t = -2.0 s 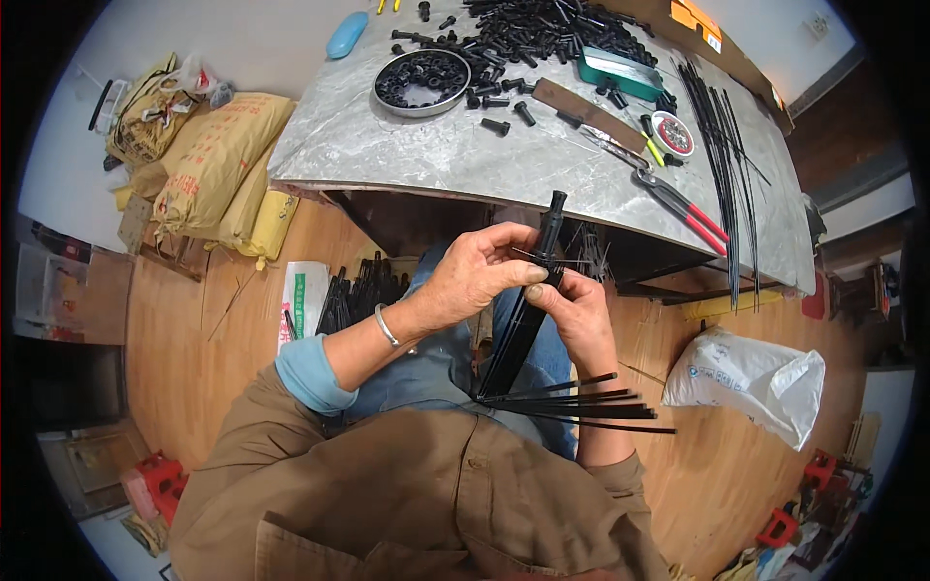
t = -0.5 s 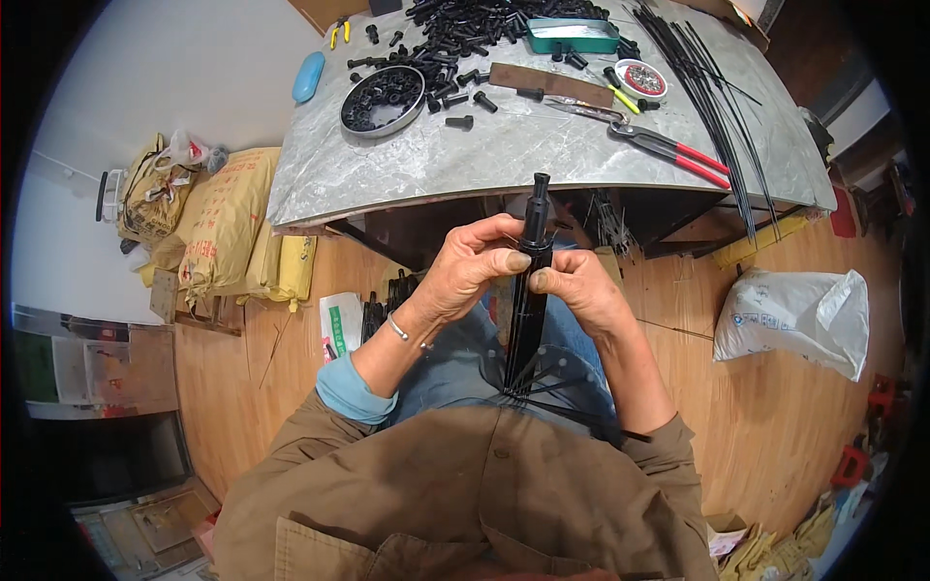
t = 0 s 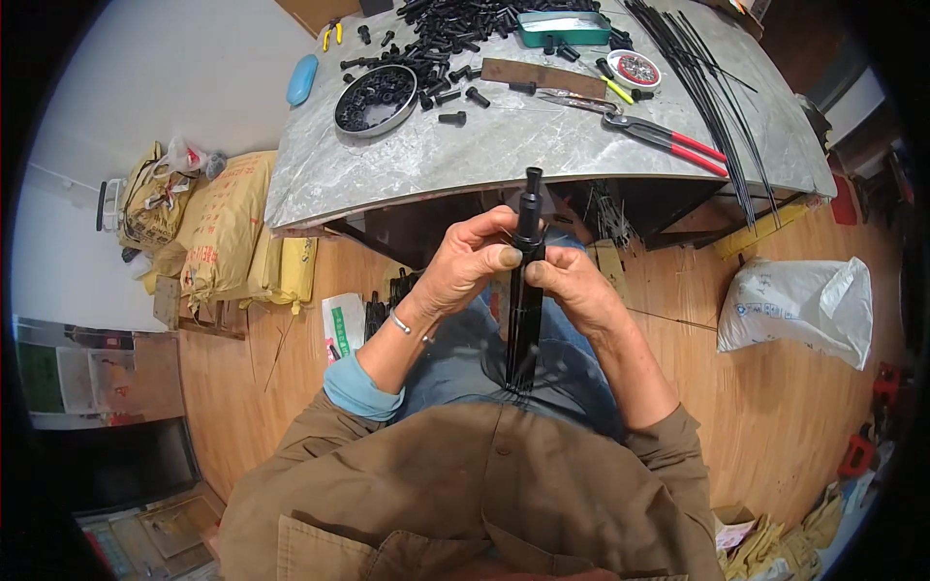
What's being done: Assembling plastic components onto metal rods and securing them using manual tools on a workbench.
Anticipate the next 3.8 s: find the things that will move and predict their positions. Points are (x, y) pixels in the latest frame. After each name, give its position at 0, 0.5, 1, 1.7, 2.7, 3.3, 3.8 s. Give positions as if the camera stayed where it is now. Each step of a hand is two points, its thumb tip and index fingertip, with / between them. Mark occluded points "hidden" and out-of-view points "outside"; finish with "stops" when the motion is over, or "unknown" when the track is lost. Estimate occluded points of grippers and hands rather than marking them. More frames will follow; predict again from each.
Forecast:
black umbrella rib and shaft assembly: (525, 302) (524, 308) (528, 305) (513, 291) stops
left hand: (513, 255)/(529, 227) (516, 267)/(530, 228) (526, 256)/(548, 227) (513, 217)/(511, 197) (528, 221)/(525, 206) (518, 225)/(517, 204) (521, 218)/(516, 202)
right hand: (527, 268)/(516, 274) (535, 264)/(514, 269) (536, 264)/(517, 241) (525, 227)/(520, 216) (522, 236)/(535, 247) (521, 238)/(519, 245) (513, 237)/(521, 247)

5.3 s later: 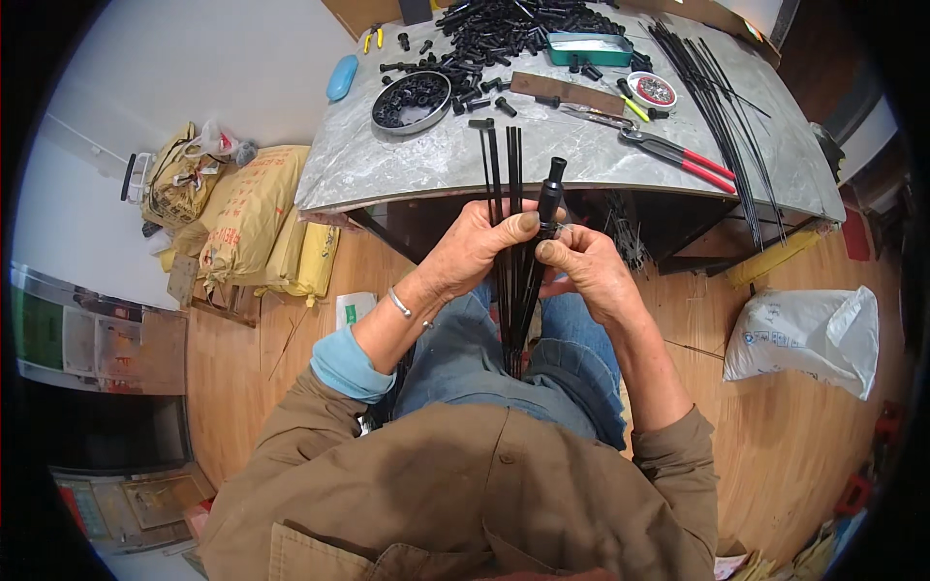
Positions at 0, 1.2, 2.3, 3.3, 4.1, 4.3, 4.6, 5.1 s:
black umbrella rib and shaft assembly: (523, 283) (518, 270) (510, 266) (508, 267) (499, 272) stops
red-handled end-cutting pincers: (677, 155) (677, 155) (677, 155) (605, 237) (582, 273) (584, 299) (577, 303) (574, 314)
left hand: (536, 216)/(552, 213) (530, 192)/(555, 215) (523, 202)/(553, 214) (521, 187)/(541, 215) (515, 194)/(536, 224) (521, 198)/(541, 227) (514, 199)/(537, 230) (511, 208)/(539, 235)
right hand: (535, 246)/(551, 254) (534, 222)/(545, 204) (648, 171)/(652, 176) (626, 255)/(632, 230) (596, 297)/(597, 298) (585, 331)/(588, 330) (600, 320)/(599, 329) (586, 331)/(571, 351)

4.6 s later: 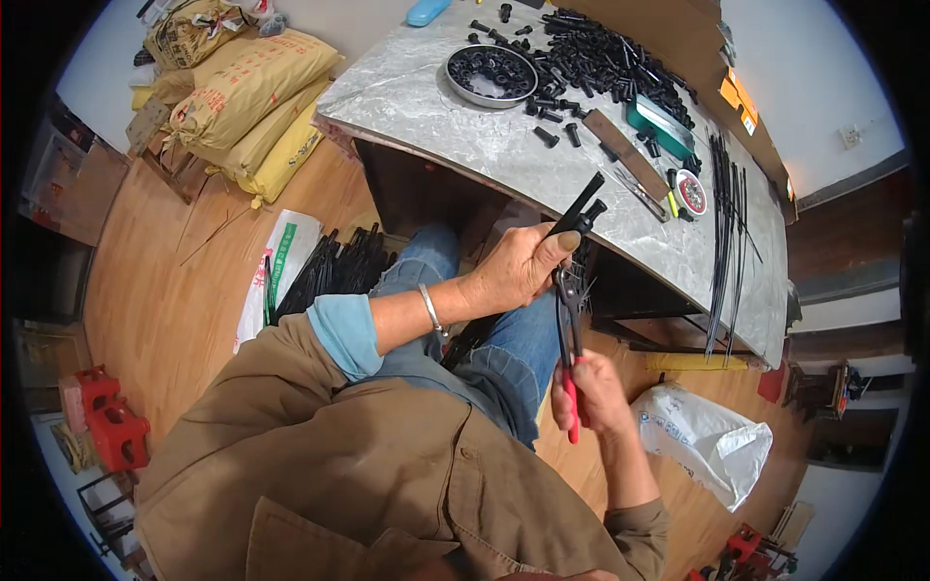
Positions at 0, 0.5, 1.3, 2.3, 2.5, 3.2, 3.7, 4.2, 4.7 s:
black umbrella rib and shaft assembly: (514, 288) (518, 288) (521, 288) (516, 280) (514, 278) (518, 281) (531, 294) (530, 298) (521, 298)
red-handled end-cutting pincers: (570, 346) (567, 356) (590, 352) (614, 303) (603, 313) (560, 309) (578, 360) (590, 364) (593, 343)
left hand: (572, 236)/(559, 264) (570, 244)/(561, 271) (576, 238)/(566, 276) (581, 242)/(556, 264) (583, 243)/(557, 262) (576, 230)/(560, 255) (594, 250)/(571, 278) (593, 262)/(574, 291) (586, 255)/(572, 283)
right hand: (581, 368)/(570, 372) (568, 373)/(541, 383) (580, 366)/(570, 383) (636, 341)/(651, 314) (613, 347)/(629, 334) (534, 326)/(567, 329) (564, 395)/(558, 380) (583, 398)/(585, 382) (598, 380)/(594, 366)

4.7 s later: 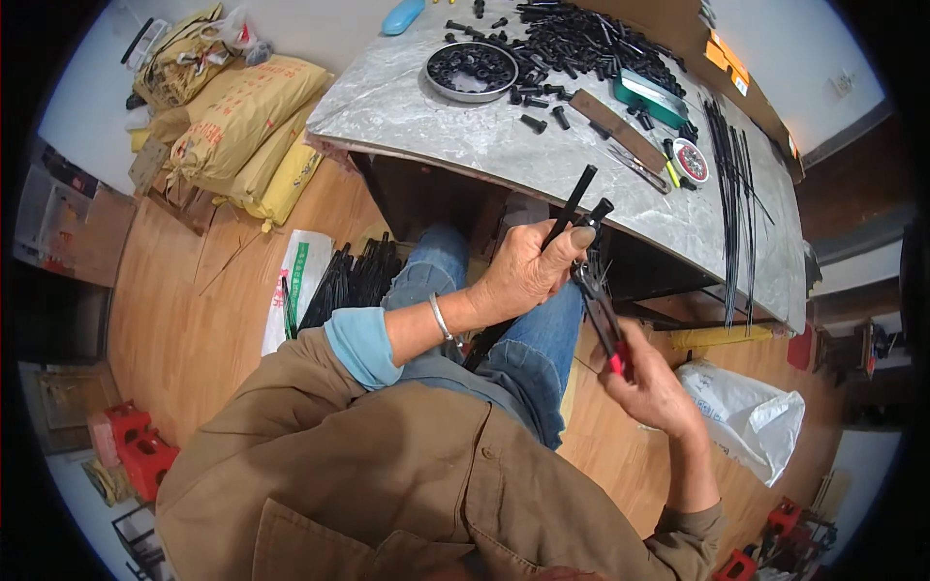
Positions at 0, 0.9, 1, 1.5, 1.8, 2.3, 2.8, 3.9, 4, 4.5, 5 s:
black umbrella rib and shaft assembly: (523, 286) (514, 273) (516, 273) (520, 273) (523, 274) (522, 267) (521, 241) (523, 243) (523, 252) (526, 267) (516, 265)
red-handled end-cutting pincers: (603, 324) (568, 318) (571, 321) (584, 333) (580, 334) (566, 345) (702, 161) (670, 201) (637, 215) (627, 218) (615, 224)
left hand: (581, 234)/(575, 266) (564, 210)/(563, 246) (569, 210)/(566, 253) (569, 209)/(572, 259) (575, 211)/(577, 264) (576, 202)/(574, 250) (556, 182)/(560, 224) (568, 193)/(576, 222) (569, 197)/(581, 211) (571, 223)/(565, 253) (557, 205)/(571, 229)
right hand: (614, 362)/(608, 349) (549, 341)/(554, 329) (551, 348)/(556, 332) (576, 357)/(556, 345) (569, 347)/(548, 352) (555, 357)/(540, 392) (705, 170)/(711, 169) (662, 189)/(650, 196) (625, 203)/(608, 217) (595, 205)/(584, 218) (591, 211)/(577, 222)

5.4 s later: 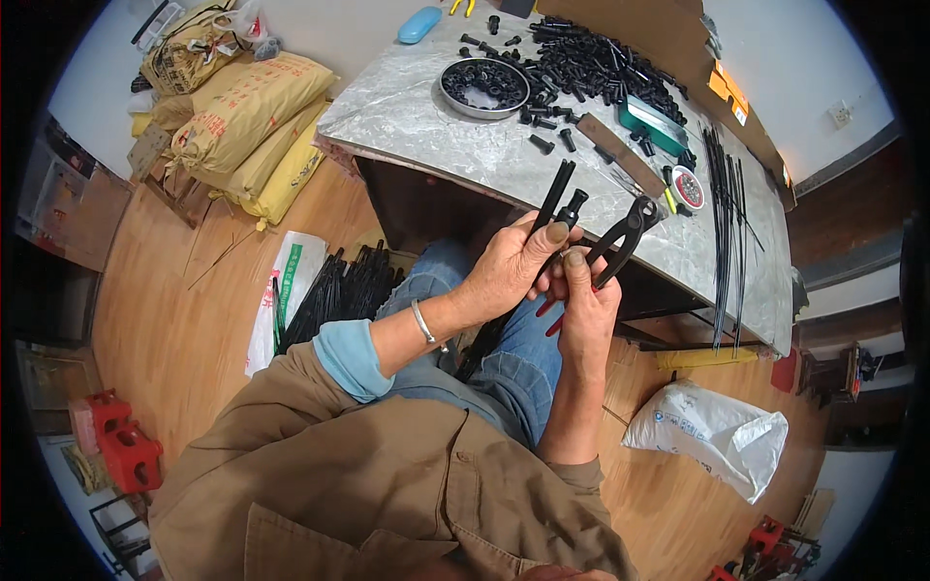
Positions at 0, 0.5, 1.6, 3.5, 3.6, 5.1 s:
black umbrella rib and shaft assembly: (517, 283) (514, 284) (512, 286) (526, 292) (526, 291) (534, 297)
red-handled end-cutting pincers: (604, 261) (605, 258) (609, 263) (581, 359) (581, 359) (610, 364)
left hand: (561, 228)/(573, 244) (564, 224)/(577, 239) (564, 229)/(574, 236) (580, 234)/(578, 286) (581, 234)/(579, 286) (592, 248)/(580, 287)
right hand: (577, 250)/(561, 259) (579, 247)/(560, 257) (581, 248)/(563, 260) (571, 357)/(553, 354) (572, 356)/(554, 353) (591, 366)/(587, 366)

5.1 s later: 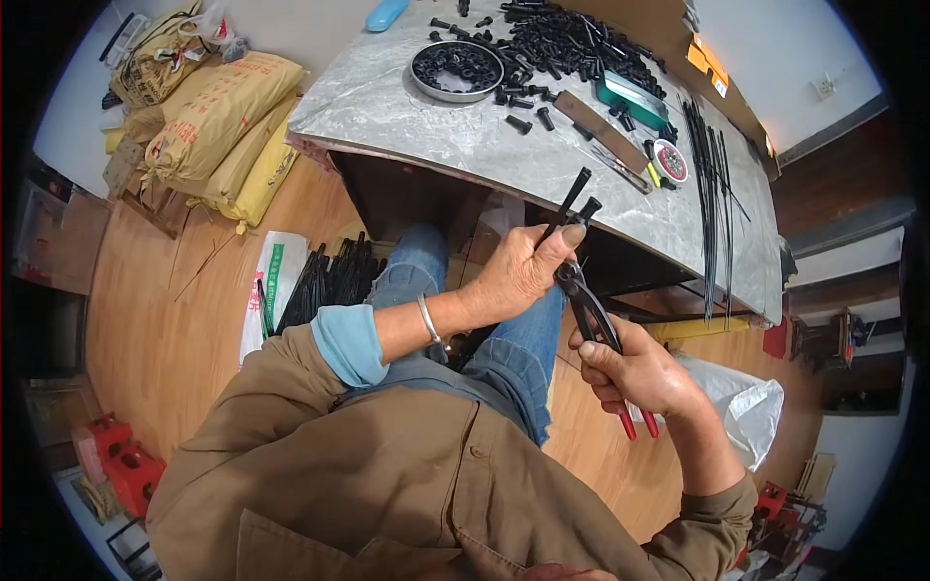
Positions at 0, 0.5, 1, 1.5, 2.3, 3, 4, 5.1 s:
black umbrella rib and shaft assembly: (520, 282) (476, 238) (429, 121) (533, 276) (513, 290) (503, 290) (504, 293) (505, 303)
red-handled end-cutting pincers: (603, 346) (599, 207) (605, 189) stops
left hand: (577, 228)/(567, 268) (529, 169)/(508, 191) (404, 3)/(399, 36) (429, 177)/(454, 204) (558, 250)/(568, 240) (550, 260)/(557, 259) (551, 255)/(544, 246) (546, 240)/(548, 247)
right hand: (583, 348)/(579, 348) (578, 218)/(608, 217) (585, 187)/(609, 179) (661, 332)/(637, 317) (524, 267)/(537, 256) (533, 268)/(536, 264) (536, 258)/(544, 270) (554, 262)/(540, 265)

